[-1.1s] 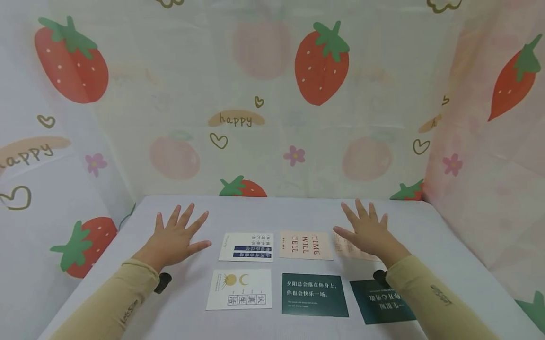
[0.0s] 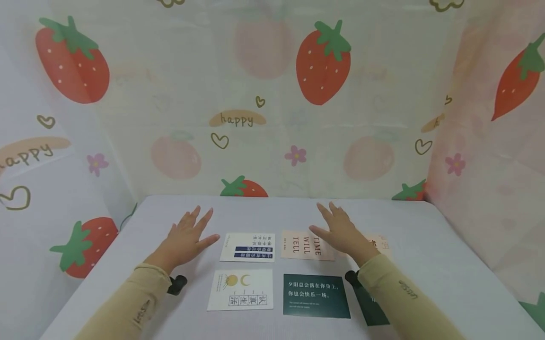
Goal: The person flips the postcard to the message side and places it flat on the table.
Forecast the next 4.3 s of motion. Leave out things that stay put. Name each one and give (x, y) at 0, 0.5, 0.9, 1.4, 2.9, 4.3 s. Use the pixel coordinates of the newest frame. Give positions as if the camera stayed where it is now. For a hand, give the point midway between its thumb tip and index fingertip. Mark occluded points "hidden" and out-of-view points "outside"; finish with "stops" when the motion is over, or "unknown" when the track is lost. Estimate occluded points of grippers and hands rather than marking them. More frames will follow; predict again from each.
right hand: (308, 213) (291, 216) (280, 220) (271, 223) (271, 232) (269, 234)

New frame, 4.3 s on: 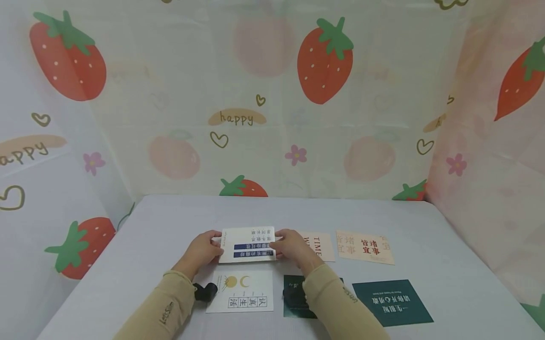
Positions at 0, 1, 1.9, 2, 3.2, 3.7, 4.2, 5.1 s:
right hand: (269, 235) (271, 230) (274, 231) (275, 231) (274, 229) (275, 229) (273, 229) (274, 224)

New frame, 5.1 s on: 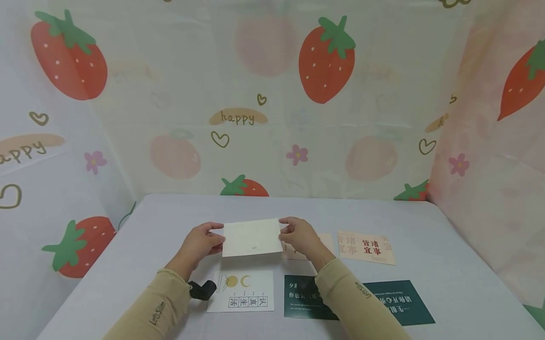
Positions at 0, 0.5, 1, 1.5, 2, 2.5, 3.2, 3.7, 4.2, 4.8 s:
white postcard with navy text stripes: (252, 237) (251, 237) (251, 239) (252, 240) (250, 239) (251, 242) (248, 245) (249, 248) stops
right hand: (275, 224) (275, 223) (274, 225) (274, 227) (272, 227) (272, 228) (271, 230) (270, 233) stops

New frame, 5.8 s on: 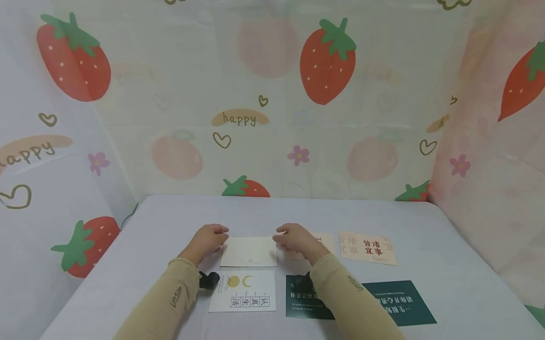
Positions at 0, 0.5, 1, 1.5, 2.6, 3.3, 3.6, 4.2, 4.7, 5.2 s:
left hand: (228, 229) (239, 226) (256, 225) (268, 228) (279, 235) stops
right hand: (271, 231) (285, 226) (301, 225) (311, 224) (321, 229) (324, 228) (325, 227) (326, 228) (328, 233) (328, 235)

